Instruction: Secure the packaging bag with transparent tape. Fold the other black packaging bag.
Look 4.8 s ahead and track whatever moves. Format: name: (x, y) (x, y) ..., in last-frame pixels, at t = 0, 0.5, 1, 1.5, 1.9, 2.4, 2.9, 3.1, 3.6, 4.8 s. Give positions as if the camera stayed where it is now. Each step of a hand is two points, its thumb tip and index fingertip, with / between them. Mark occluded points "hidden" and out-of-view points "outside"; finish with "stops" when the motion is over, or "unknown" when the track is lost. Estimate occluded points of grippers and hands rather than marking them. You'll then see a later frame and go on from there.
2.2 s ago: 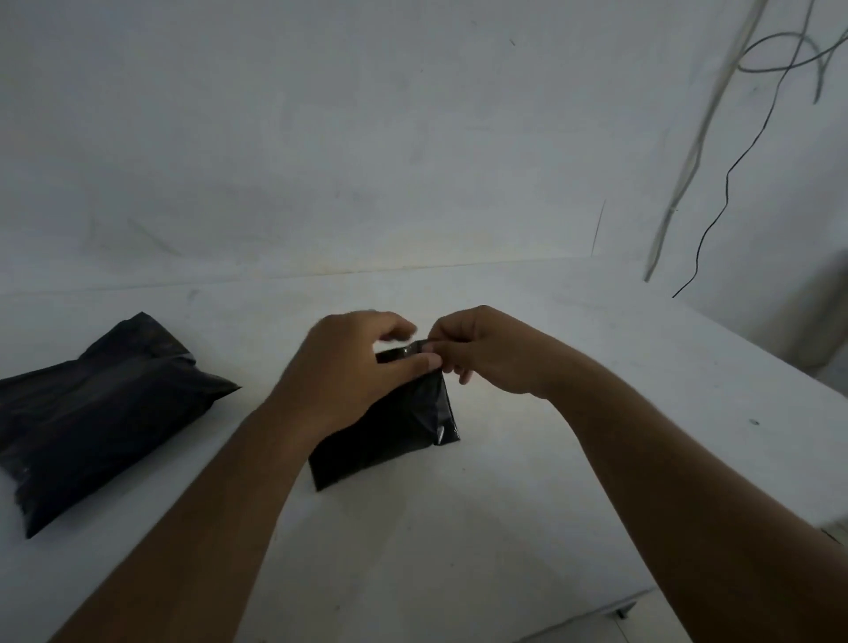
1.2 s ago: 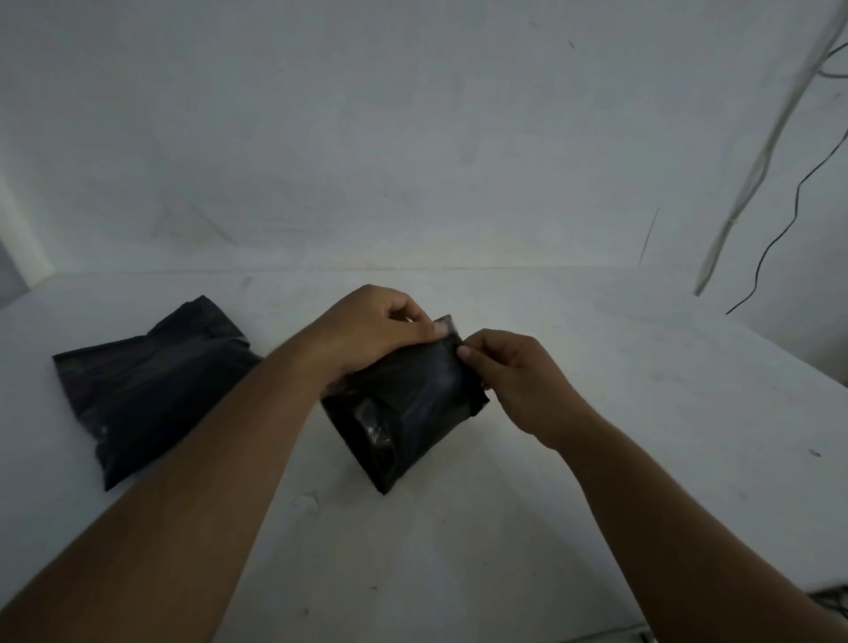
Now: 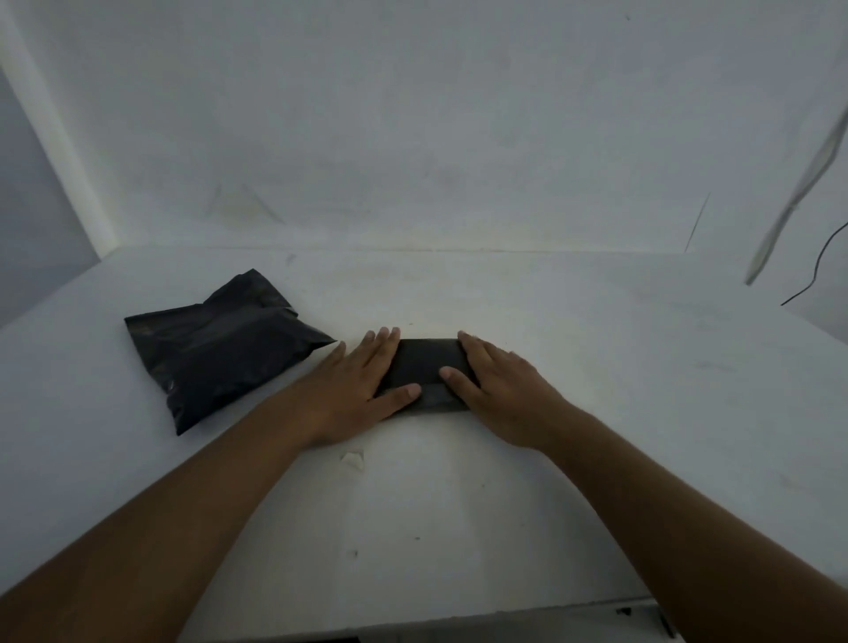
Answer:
small black packaging bag: (427, 375) (440, 369) (444, 354) (446, 299) (435, 266) stops
large black packaging bag: (223, 345) (223, 345) (223, 345) (223, 345) (223, 345) (223, 345) (223, 345) (212, 347) (351, 372) (411, 388)
left hand: (415, 391)/(401, 330) (425, 371)/(421, 315) (424, 359)/(404, 318) (397, 347)/(386, 324) (400, 348)/(388, 318) (396, 353)/(400, 329) (243, 297)/(235, 291) (188, 332)/(173, 339) (328, 390)/(324, 361) (427, 444)/(431, 364)
right hand: (446, 368)/(464, 334) (469, 354)/(473, 326) (471, 368)/(465, 339) (467, 308)/(457, 285) (454, 273)/(447, 253) (489, 328)/(474, 306) (325, 309)/(319, 295) (253, 321)/(255, 302) (375, 353)/(391, 361) (452, 369)/(429, 375)

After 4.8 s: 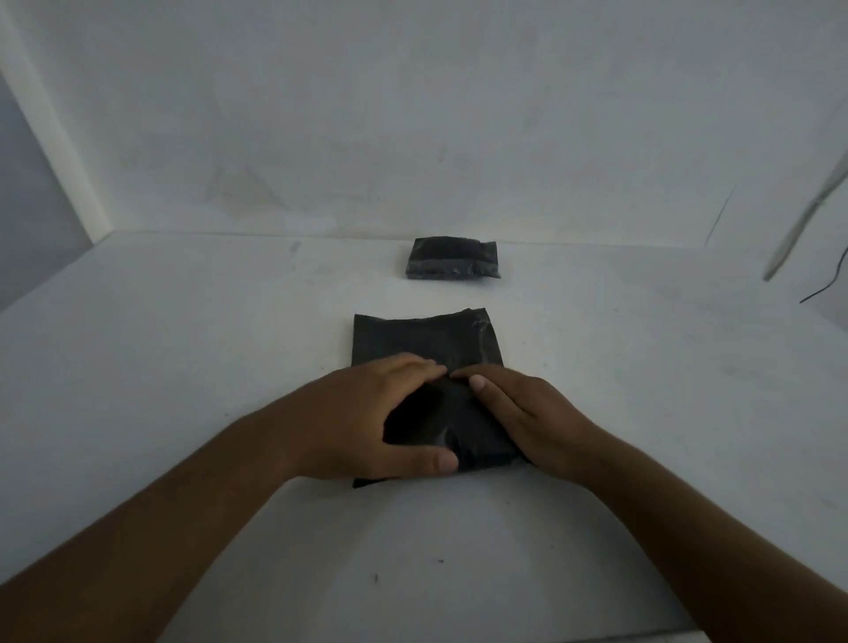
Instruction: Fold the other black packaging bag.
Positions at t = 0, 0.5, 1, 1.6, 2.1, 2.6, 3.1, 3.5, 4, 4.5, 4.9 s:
large black packaging bag: (432, 395) (434, 390) (433, 397) (436, 400) (439, 396) (439, 361) (438, 342) (440, 343) (451, 343) (452, 345) (466, 340)
left hand: (455, 462)/(454, 370) (438, 467)/(450, 383) (416, 383)/(417, 396) (360, 395)/(386, 369) (372, 475)/(394, 386) (379, 343)/(370, 381) (384, 321)/(363, 360) (386, 356)/(373, 349) (479, 318)/(452, 273) (485, 331)/(459, 301) (470, 342)/(459, 296)
right hand: (476, 376)/(450, 381) (459, 457)/(459, 375) (437, 398)/(444, 386) (500, 404)/(477, 347) (494, 477)/(480, 375) (496, 349)/(480, 351) (482, 392)/(508, 324) (497, 332)/(512, 336) (509, 299)/(510, 331) (524, 302)/(523, 306) (481, 370)/(488, 314)

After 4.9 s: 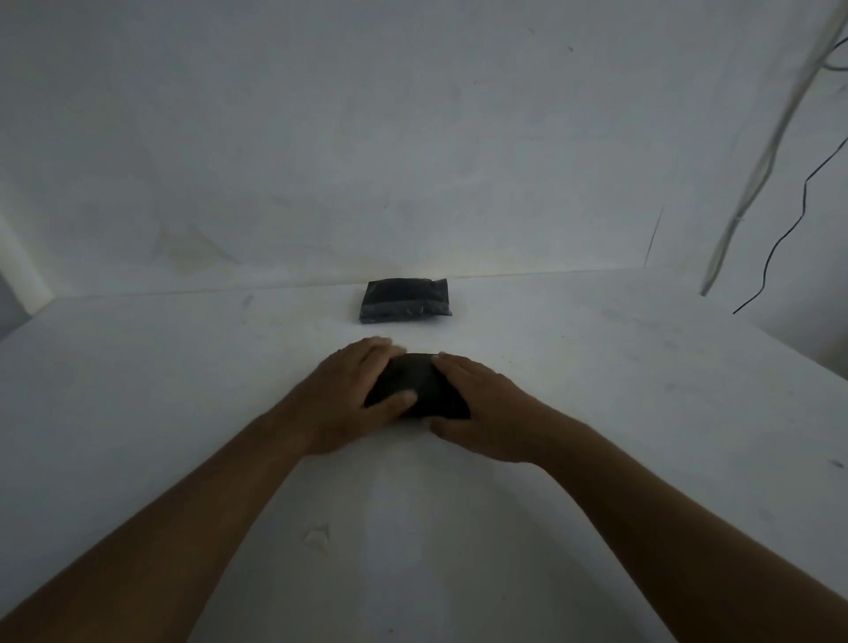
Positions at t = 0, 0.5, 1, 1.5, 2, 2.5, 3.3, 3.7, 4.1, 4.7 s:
large black packaging bag: (413, 386) (406, 381) (395, 420) (404, 415) (402, 415) (402, 419) (387, 440) (395, 437) (407, 438) (416, 420)
left hand: (413, 391)/(404, 343) (357, 360)/(360, 346) (360, 380)/(340, 337) (387, 439)/(387, 379) (372, 433)/(377, 377) (385, 436)/(380, 372) (463, 390)/(457, 391) (460, 386)/(448, 390) (468, 409)/(433, 361) (401, 441)/(396, 395)
right hand: (428, 416)/(434, 357) (460, 350)/(451, 346) (436, 366)/(464, 397) (469, 386)/(478, 387) (465, 379)/(478, 381) (468, 379)/(477, 428) (462, 442)/(486, 428) (471, 434)/(496, 424) (482, 425)/(500, 416) (457, 446)/(464, 402)

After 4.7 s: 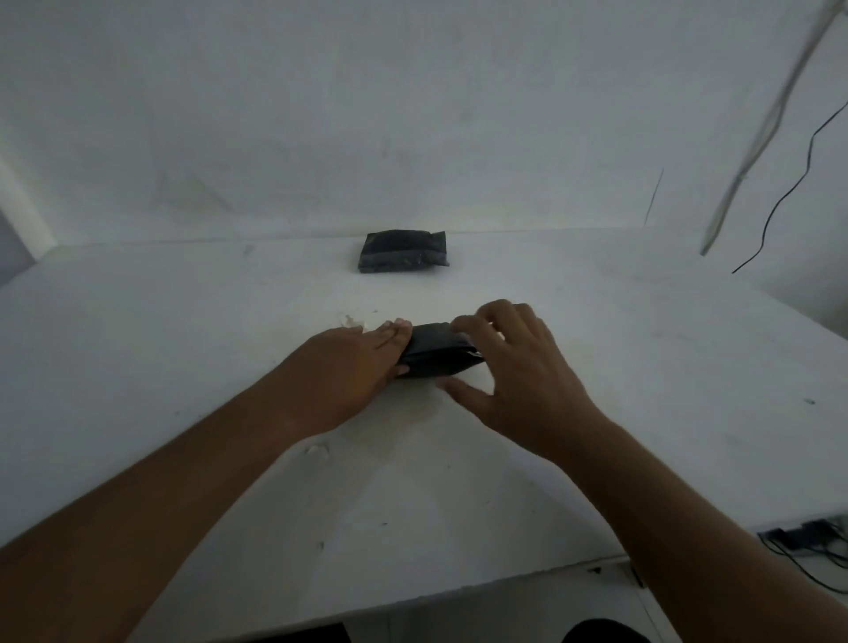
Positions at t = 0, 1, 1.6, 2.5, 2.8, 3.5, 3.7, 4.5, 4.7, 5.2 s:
large black packaging bag: (411, 351) (417, 345) (427, 347) (408, 355) (395, 358) (400, 361) (402, 363) (390, 334) (397, 343) (384, 347)
left hand: (396, 370)/(392, 331) (339, 353)/(365, 335) (371, 375)/(379, 317) (315, 356)/(341, 345) (308, 324)/(339, 285) (400, 373)/(401, 320) (404, 376)/(398, 316) (313, 382)/(322, 328) (352, 394)/(359, 330) (477, 392)/(479, 344)
right hand: (449, 373)/(457, 333) (477, 363)/(488, 335) (465, 370)/(453, 350) (441, 381)/(424, 360) (440, 389)/(428, 369) (465, 324)/(485, 330) (422, 358)/(434, 312) (442, 366)/(426, 317) (448, 379)/(443, 351) (598, 348)/(601, 341)

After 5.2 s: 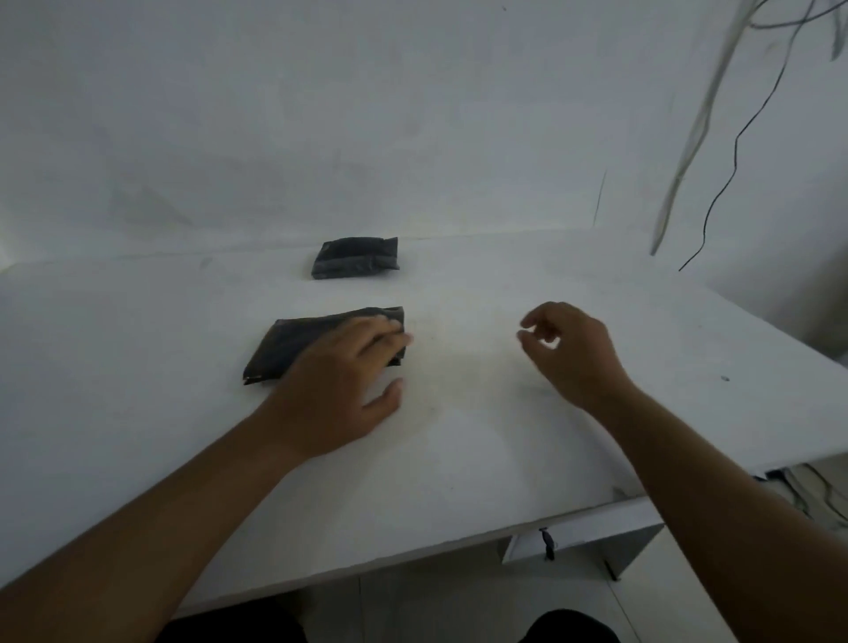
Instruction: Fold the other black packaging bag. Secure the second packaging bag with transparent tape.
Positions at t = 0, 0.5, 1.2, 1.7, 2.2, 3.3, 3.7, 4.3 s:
left hand: (400, 379)/(405, 335) (477, 354)/(478, 342) (476, 354)/(477, 350) (474, 354)/(477, 350) (464, 322)/(464, 312) stops
right hand: (523, 336)/(526, 329) (561, 367)/(553, 366) (556, 385)/(551, 380) (547, 382)/(556, 401) (531, 314)/(510, 315) (501, 305)/(498, 306) (507, 300)/(502, 306) (510, 298)/(499, 307)

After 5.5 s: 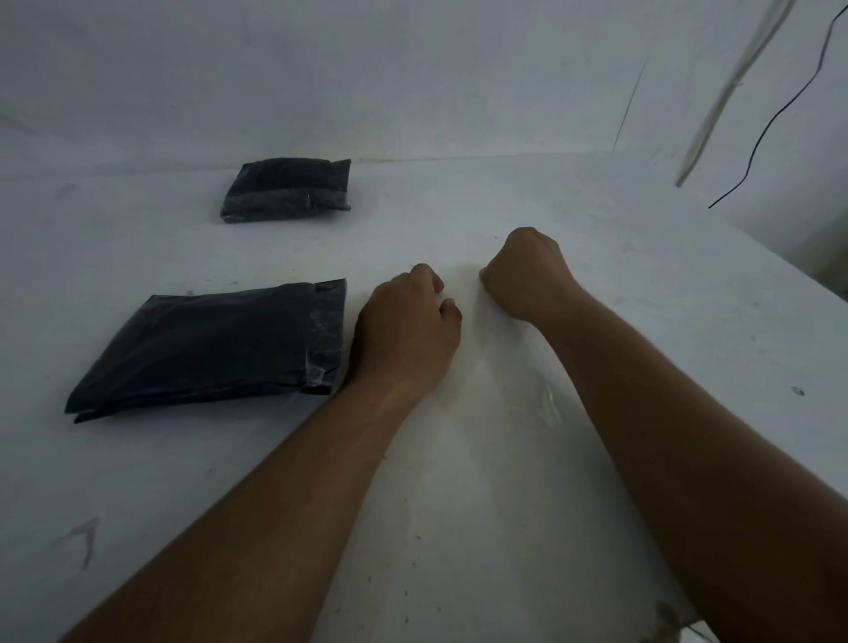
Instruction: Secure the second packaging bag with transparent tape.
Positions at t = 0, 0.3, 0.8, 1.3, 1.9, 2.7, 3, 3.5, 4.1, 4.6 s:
left hand: (448, 292)/(437, 280) (447, 292)/(436, 280) (448, 292)/(438, 284) (446, 290)/(439, 286) (448, 291)/(439, 280) (496, 388)/(481, 384) (493, 389)/(481, 386) (496, 390)/(482, 386) (494, 386)/(481, 382) (491, 381)/(480, 380)
right hand: (505, 272)/(512, 273) (508, 276)/(513, 278) (502, 270)/(513, 266) (489, 273)/(501, 281) (507, 268)/(507, 284) (562, 412)/(565, 409) (562, 412)/(571, 412) (560, 417)/(557, 406) (566, 414)/(556, 407) (510, 415)/(515, 402)

